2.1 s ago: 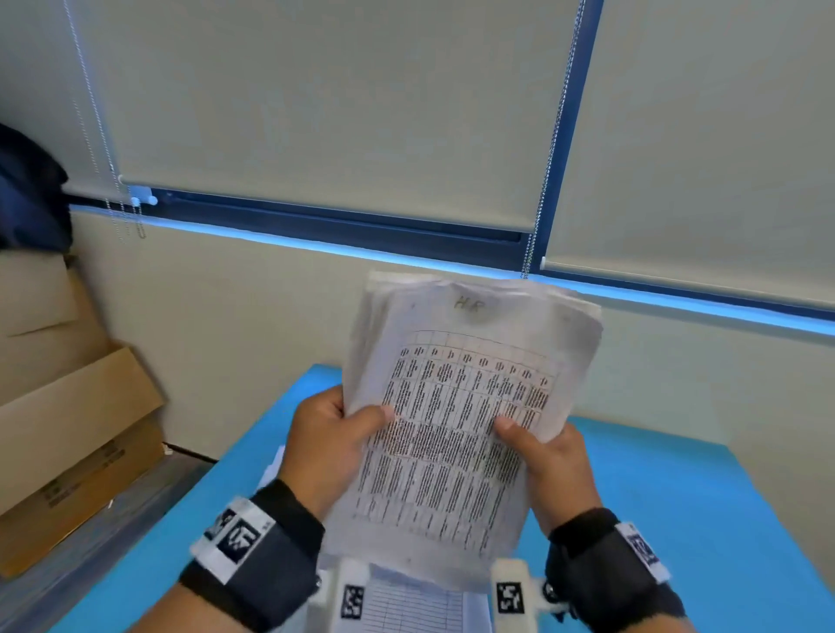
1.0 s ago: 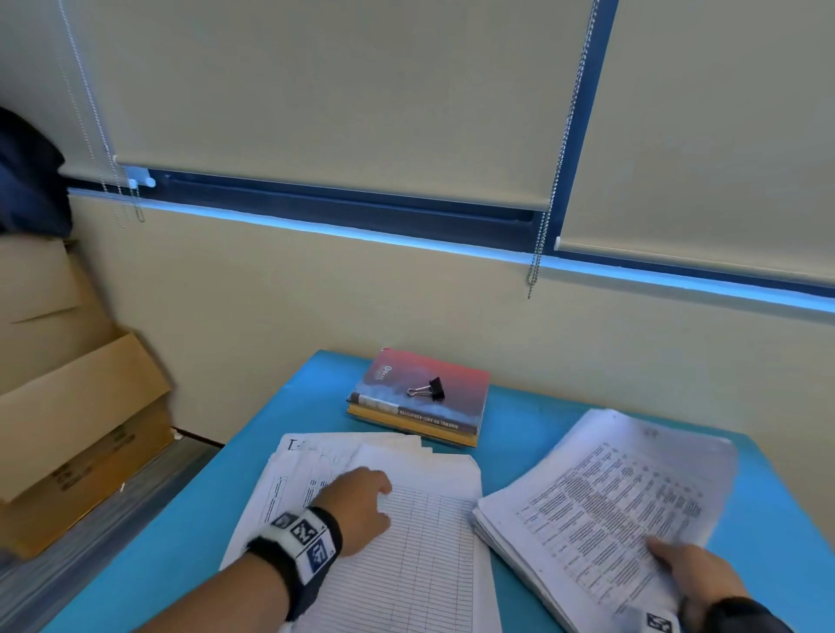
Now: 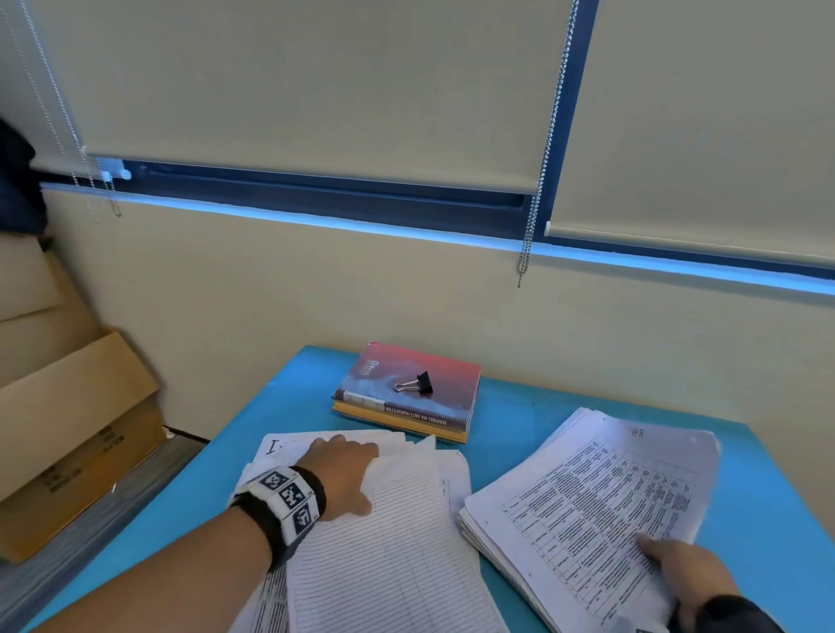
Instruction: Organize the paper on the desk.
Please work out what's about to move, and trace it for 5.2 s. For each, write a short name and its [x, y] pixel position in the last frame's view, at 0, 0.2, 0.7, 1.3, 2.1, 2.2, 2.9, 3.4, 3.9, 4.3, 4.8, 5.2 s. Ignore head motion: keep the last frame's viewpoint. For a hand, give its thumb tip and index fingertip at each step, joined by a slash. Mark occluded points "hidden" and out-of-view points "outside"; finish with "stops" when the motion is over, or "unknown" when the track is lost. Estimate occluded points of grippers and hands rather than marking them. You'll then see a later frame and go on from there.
thick stack of printed papers: [600, 518] [600, 517] [597, 517] [599, 518] [598, 516] [598, 515] [611, 498] [527, 397] [473, 459] [458, 457] [437, 464] [467, 401]
sheaf of papers with blank grid form: [385, 555] [344, 547] [349, 547] [349, 553] [354, 543] [352, 545] [346, 547] [388, 619] [395, 573] [429, 525] [413, 517] [449, 435]
left hand: [374, 502]/[376, 449] [343, 509]/[345, 451] [344, 511]/[350, 437] [336, 477]/[339, 459] [345, 483]/[347, 459] [344, 477]/[346, 456] [345, 440]/[343, 438] [450, 326]/[467, 320] [427, 341]/[419, 335] [325, 452]/[319, 375] [368, 467]/[368, 442] [372, 475]/[357, 434]
right hand: [627, 545]/[637, 551] [624, 545]/[636, 552] [628, 542]/[639, 549] [630, 542]/[641, 548] [628, 544]/[641, 551] [630, 543]/[642, 549] [634, 516]/[644, 524] [535, 466]/[516, 475] [498, 479]/[490, 468] [529, 472]/[517, 458] [500, 463]/[494, 445] [529, 436]/[526, 411]

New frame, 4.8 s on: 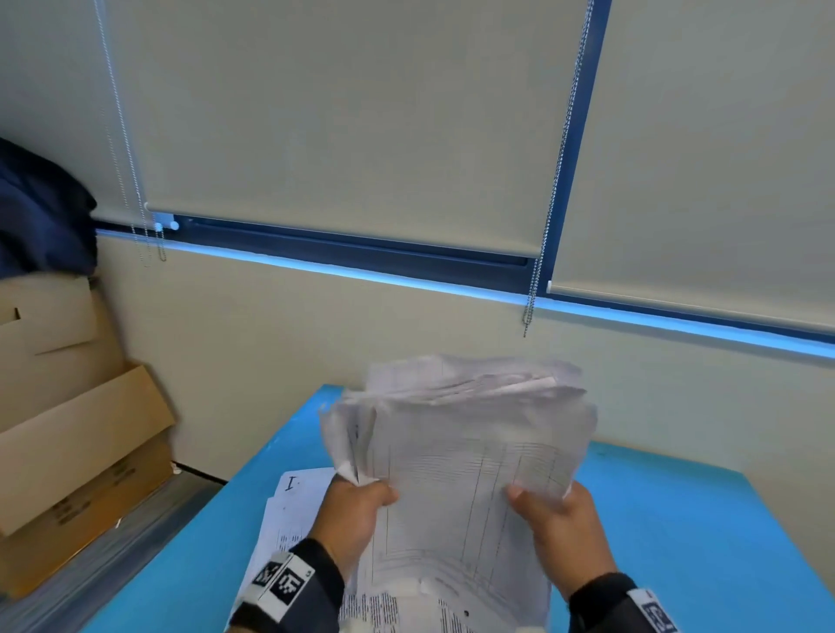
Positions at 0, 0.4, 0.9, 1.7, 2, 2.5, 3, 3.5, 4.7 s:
thick stack of printed papers: [457, 489] [482, 434] [450, 502] [466, 524] [462, 524] [465, 537] [461, 531] [440, 505] [503, 491]
sheaf of papers with blank grid form: [454, 509] [480, 447] [444, 513] [460, 541] [458, 541] [461, 556] [452, 552] [427, 528] [501, 493]
left hand: [396, 490]/[394, 470] [403, 495]/[385, 462] [335, 484]/[344, 467] [335, 433]/[348, 440] [361, 446]/[346, 444] [355, 532]/[360, 502] [357, 523]/[359, 502] [417, 461]/[420, 454] [393, 516]/[395, 505]
right hand: [511, 489]/[506, 473] [536, 467]/[533, 445] [553, 526]/[552, 504] [613, 471]/[588, 487] [596, 454]/[596, 476] [583, 566]/[572, 504] [560, 531]/[553, 512] [532, 479]/[525, 470] [544, 512]/[547, 521]

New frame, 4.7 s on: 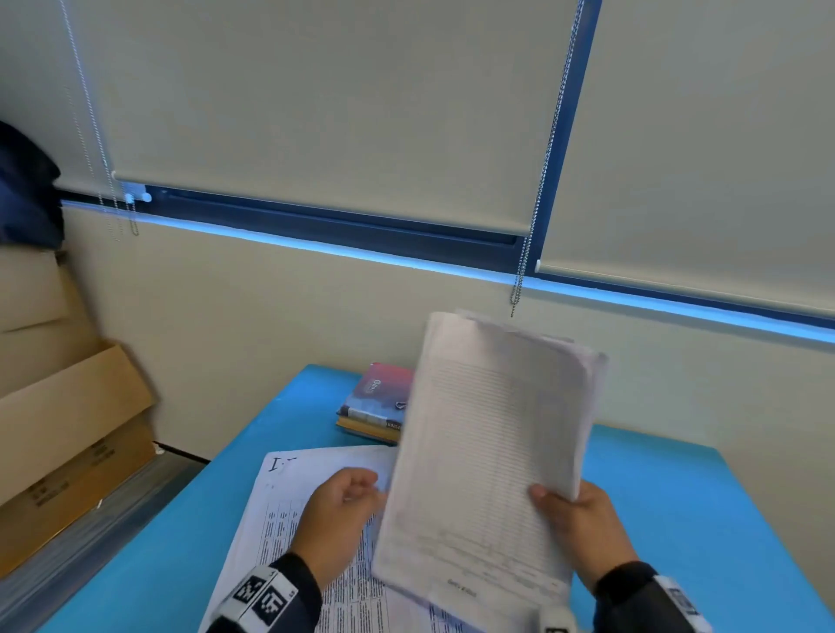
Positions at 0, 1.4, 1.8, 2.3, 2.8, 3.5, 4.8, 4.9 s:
thick stack of printed papers: [488, 470] [572, 521] [572, 521] [571, 521] [572, 522] [572, 521] [620, 414] [602, 422]
sheaf of papers with blank grid form: [485, 472] [572, 521] [572, 521] [571, 521] [572, 522] [572, 521] [623, 414] [602, 422]
sheaf of papers with printed text tables: [352, 581] [363, 550] [358, 551] [356, 554] [371, 561] [375, 553] [387, 437] [410, 450]
left hand: [377, 496]/[379, 485] [351, 502]/[350, 484] [357, 499]/[354, 437] [346, 478]/[346, 448] [374, 495]/[364, 492] [374, 477]/[365, 468] [374, 313]/[362, 322] [404, 324]/[395, 326]
right hand: [528, 490]/[530, 498] [597, 551]/[608, 561] [599, 552]/[606, 561] [598, 552]/[608, 561] [597, 551]/[608, 559] [595, 549]/[603, 557] [657, 438]/[651, 457] [622, 436]/[622, 457]

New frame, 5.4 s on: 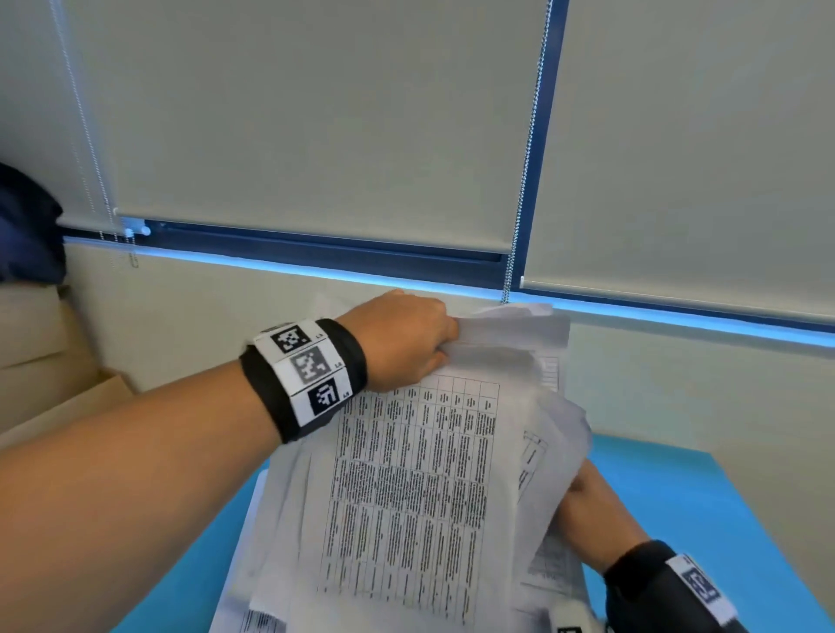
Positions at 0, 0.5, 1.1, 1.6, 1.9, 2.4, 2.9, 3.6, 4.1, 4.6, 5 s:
thick stack of printed papers: [502, 463] [469, 462] [507, 483] [521, 486] [528, 488] [527, 488] [466, 491] [463, 486] [454, 452] [465, 475] [482, 442]
sheaf of papers with printed text tables: [411, 489] [437, 473] [496, 492] [515, 497] [521, 497] [518, 496] hidden hidden hidden hidden hidden
printed sheet marked I.T: [254, 587] [254, 587] [254, 587] [319, 539] [316, 555] [324, 494] [409, 511] [464, 492] [449, 469] [450, 482] [476, 439]
left hand: [454, 347]/[444, 349] [445, 343]/[426, 347] [335, 361]/[347, 349] [310, 482]/[314, 463] [310, 507]/[307, 500] [342, 403]/[328, 398] [450, 401]/[427, 388] [377, 408]/[344, 354] [394, 448]/[384, 417] [403, 443]/[384, 428] [391, 496]/[398, 477]
right hand: [524, 476]/[501, 479] [490, 485]/[495, 453] [553, 512]/[557, 513] [562, 525]/[571, 520] [570, 521]/[579, 530] [570, 515]/[578, 520] [502, 525]/[495, 498] [527, 508]/[526, 491] [498, 487]/[503, 448] [506, 478]/[513, 463] [506, 483]/[502, 466]

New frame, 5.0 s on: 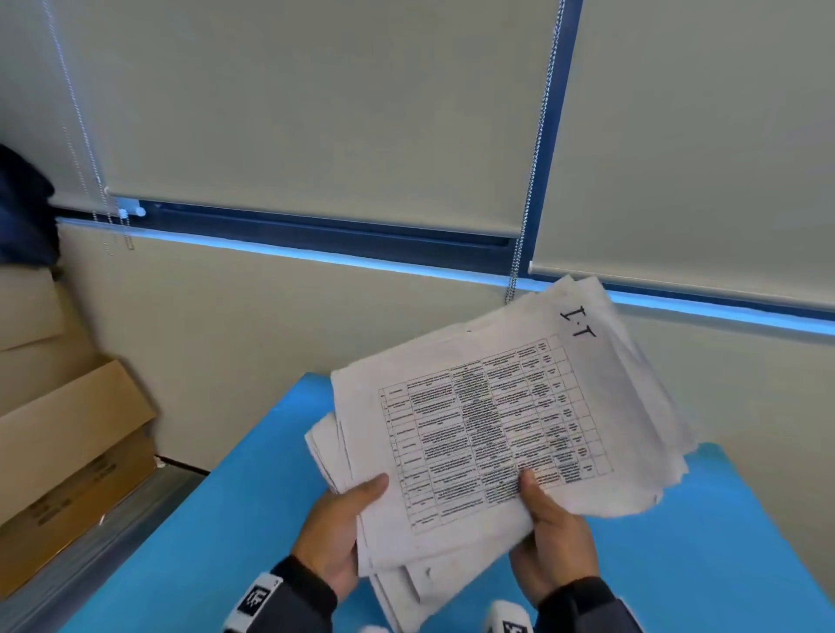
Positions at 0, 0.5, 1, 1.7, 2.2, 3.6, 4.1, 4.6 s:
thick stack of printed papers: [489, 433] [455, 475] [427, 501] [438, 501] [440, 495] [417, 497] [428, 491] [428, 480]
printed sheet marked I.T: [489, 433] [454, 479] [423, 509] [430, 507] [430, 507] [413, 511] [425, 505] [427, 487]
left hand: [395, 488]/[402, 468] [343, 464]/[348, 437] [336, 504]/[335, 478] [323, 425]/[335, 431] [341, 467]/[329, 445] [391, 417]/[387, 417] [340, 443]/[360, 427] [365, 496]/[367, 455]
right hand: [514, 476]/[509, 457] [554, 504]/[557, 470] [533, 534]/[523, 496] [548, 502]/[540, 471] [554, 519]/[542, 485] [498, 433]/[495, 427] [485, 474]/[478, 458] [487, 497]/[478, 479]

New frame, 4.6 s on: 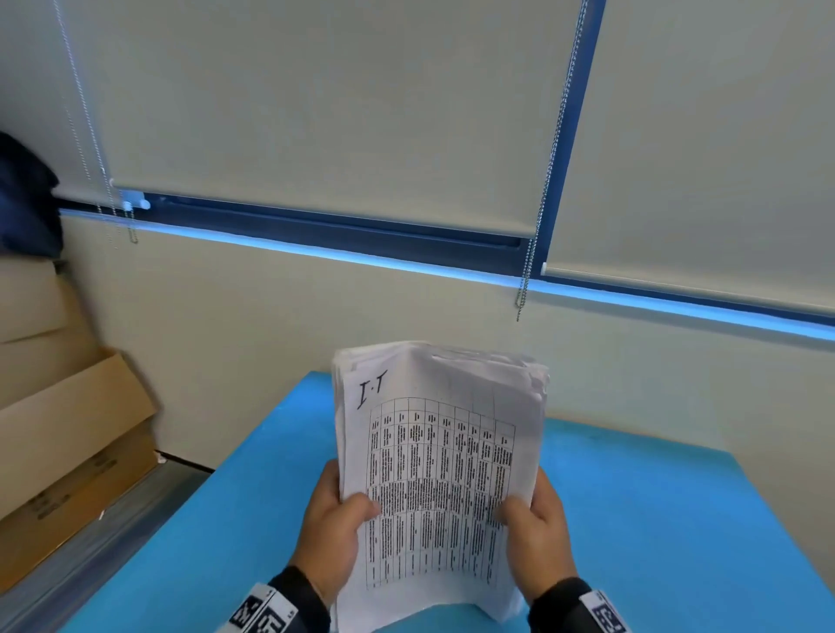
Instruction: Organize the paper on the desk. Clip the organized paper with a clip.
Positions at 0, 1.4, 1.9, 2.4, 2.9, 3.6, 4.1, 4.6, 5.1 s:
thick stack of printed papers: [437, 486] [405, 577] stops
printed sheet marked I.T: [437, 493] [405, 577] stops
black binder clip: [425, 407] [425, 407] [425, 407] [411, 424] [415, 440] [428, 497] [413, 527] [411, 526] [384, 549]
left hand: [376, 504]/[378, 461] [369, 557]/[364, 500] [425, 617]/[426, 546] [408, 583]/[423, 543] [405, 597]/[426, 545] [416, 574]/[420, 531] [419, 513]/[420, 540] [404, 513]/[411, 552] [382, 496]/[390, 528]
right hand: [503, 508]/[492, 487] [477, 569]/[484, 562] [446, 445]/[439, 431] [420, 421]/[417, 409] [432, 439]/[430, 431] [429, 487]/[436, 499] [411, 525]/[407, 539] [412, 520]/[407, 520] [388, 568]/[407, 574]

